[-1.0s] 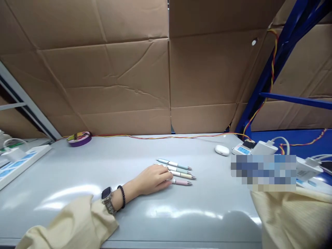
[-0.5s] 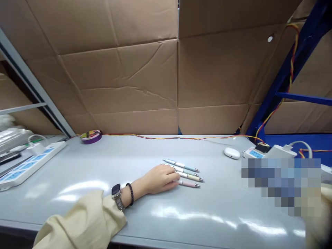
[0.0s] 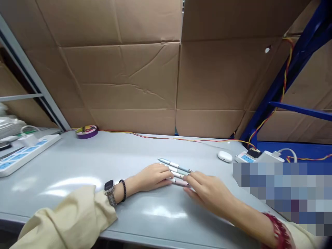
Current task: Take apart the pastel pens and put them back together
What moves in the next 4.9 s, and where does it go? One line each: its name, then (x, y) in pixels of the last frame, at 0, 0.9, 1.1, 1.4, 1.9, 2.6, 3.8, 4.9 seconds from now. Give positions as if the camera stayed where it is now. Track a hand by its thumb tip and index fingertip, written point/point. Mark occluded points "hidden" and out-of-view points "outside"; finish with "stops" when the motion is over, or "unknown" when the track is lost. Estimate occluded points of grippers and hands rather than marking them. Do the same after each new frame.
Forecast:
pastel pink pen: (177, 182) (178, 178) (177, 170) (166, 159) (173, 175) (175, 176) (174, 172) (174, 177)
pastel yellow pen: (178, 176) (178, 176) (178, 176) (171, 177) (175, 167) stops
pastel green pen: (175, 170) (175, 170) (175, 170) (172, 169) (174, 161) stops
pastel blue pen: (174, 165) (174, 165) (174, 165) (173, 165) (176, 159) stops
left hand: (173, 183)/(171, 181) (170, 177)/(166, 181) (169, 171)/(166, 173) (162, 160)/(163, 164) (171, 176)/(169, 176) (172, 176)/(168, 179) (170, 175)/(177, 171) (173, 179)/(173, 178)
right hand: (186, 186)/(188, 183) (186, 180)/(189, 186) (186, 180)/(184, 173) (182, 181)/(175, 177) (186, 170)/(189, 180) (184, 174)/(187, 182) (184, 173)/(189, 182) (191, 163)/(198, 167)

